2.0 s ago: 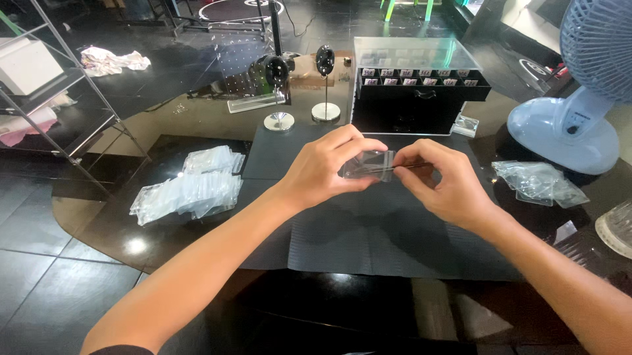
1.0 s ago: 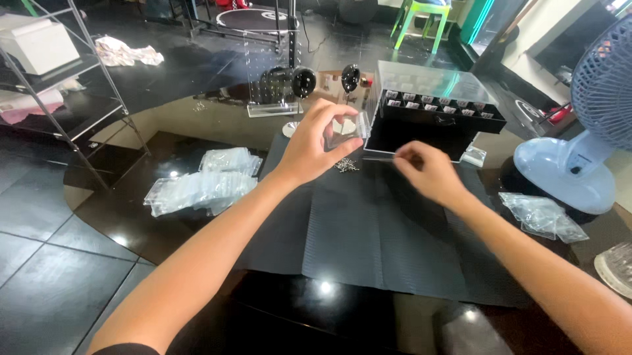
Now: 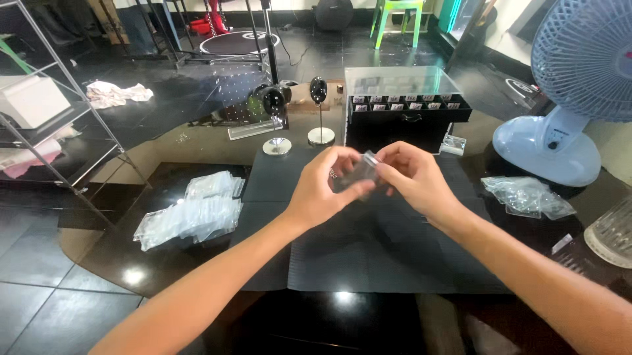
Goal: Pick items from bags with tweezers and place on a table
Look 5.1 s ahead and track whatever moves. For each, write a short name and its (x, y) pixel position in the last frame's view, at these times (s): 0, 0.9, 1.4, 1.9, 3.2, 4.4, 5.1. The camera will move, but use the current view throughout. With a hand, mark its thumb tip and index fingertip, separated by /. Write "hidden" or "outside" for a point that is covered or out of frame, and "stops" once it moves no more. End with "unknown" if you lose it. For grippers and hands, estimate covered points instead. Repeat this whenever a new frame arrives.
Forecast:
metal tweezers: (453, 221) (467, 224) stops
small clear zip bag: (359, 173) (372, 192) (372, 197) (372, 190) (222, 183) hidden hidden
small clear zip bag: hidden hidden hidden hidden hidden (409, 174) (370, 191)
left hand: (375, 184)/(360, 160) (370, 185)/(370, 187) (371, 190)/(370, 188) (366, 175)/(368, 176) (224, 181)/(227, 171) (362, 158)/(372, 155) (374, 185)/(368, 163)
right hand: (374, 167)/(372, 162) (378, 188)/(375, 187) (380, 185)/(378, 187) (385, 177)/(385, 183) (445, 159)/(445, 147) (426, 173)/(420, 168) (386, 175)/(381, 177)

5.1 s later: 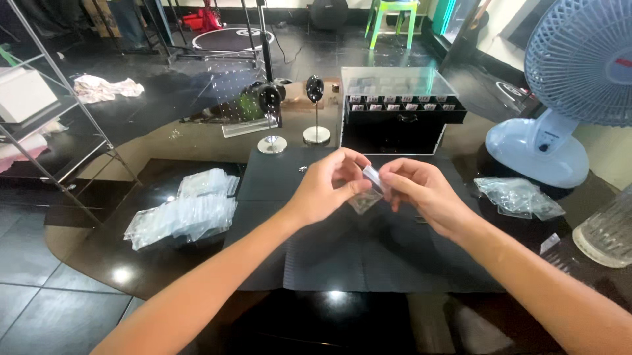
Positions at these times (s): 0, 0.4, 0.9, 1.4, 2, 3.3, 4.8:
metal tweezers: (423, 221) hidden hidden hidden hidden hidden (439, 224)
small clear zip bag: (367, 190) (365, 201) (367, 206) (366, 198) (366, 196) (369, 206) (359, 184)
left hand: (372, 185)/(366, 163) (370, 189)/(369, 186) (369, 195)/(365, 197) (366, 190)/(361, 194) (370, 189)/(371, 180) (378, 197)/(377, 194) (366, 187)/(363, 172)
right hand: (384, 175)/(379, 176) (376, 189)/(373, 197) (378, 201)/(370, 201) (381, 198)/(370, 193) (379, 195)/(370, 192) (375, 205)/(371, 206) (450, 224)/(451, 221)

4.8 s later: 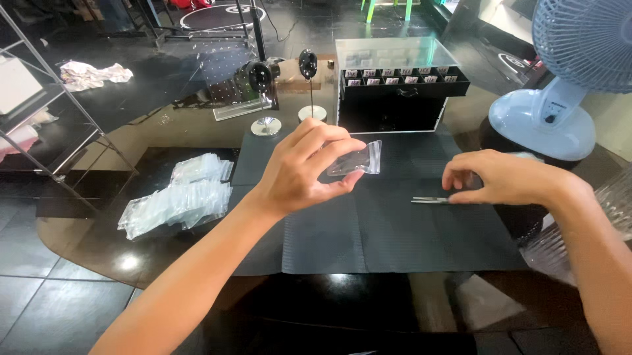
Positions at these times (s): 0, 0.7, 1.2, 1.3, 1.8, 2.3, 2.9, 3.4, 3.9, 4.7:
metal tweezers: (440, 200) (418, 164) (413, 153) (411, 154) (392, 168) (390, 168) (396, 158) (365, 135) (338, 141) (455, 195)
small clear zip bag: (355, 160) (351, 160) (354, 161) (356, 162) (366, 165) (367, 168) (360, 162) (296, 118) (292, 117) (332, 143)
left hand: (363, 163)/(360, 147) (359, 164)/(352, 148) (362, 165)/(355, 148) (365, 170)/(359, 150) (369, 174)/(372, 152) (368, 175)/(374, 155) (362, 173)/(363, 147) (310, 127)/(302, 103) (304, 124)/(297, 102) (341, 152)/(335, 130)
right hand: (451, 200)/(452, 196) (430, 174)/(431, 166) (422, 161)/(426, 152) (418, 158)/(417, 140) (402, 170)/(396, 165) (402, 171)/(397, 172) (412, 157)/(409, 157) (378, 137)/(376, 134) (348, 142)/(348, 140) (410, 180)/(405, 167)

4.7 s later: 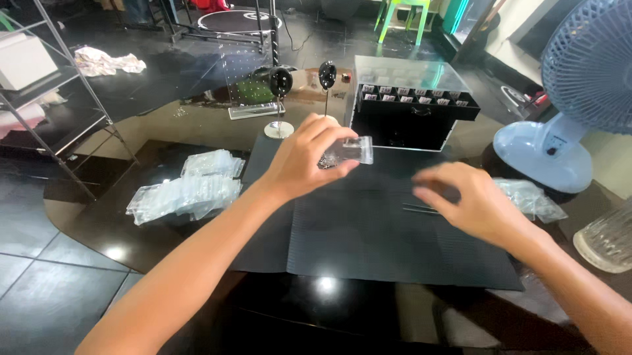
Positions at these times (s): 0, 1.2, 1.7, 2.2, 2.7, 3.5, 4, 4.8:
small clear zip bag: (349, 152) (376, 191) (376, 189) (376, 195) (375, 184) (274, 130) (215, 163) hidden
left hand: (357, 162)/(352, 140) (375, 178)/(373, 179) (376, 179)/(372, 181) (379, 178)/(376, 181) (378, 176)/(376, 174) (281, 112)/(295, 113) (212, 160)/(215, 149) (345, 171)/(347, 176)
right hand: (418, 195)/(413, 182) (383, 178)/(382, 179) (380, 180)/(379, 180) (382, 179)/(380, 181) (393, 172)/(388, 178) (406, 166)/(400, 160) (413, 170)/(406, 164) (509, 190)/(509, 200)

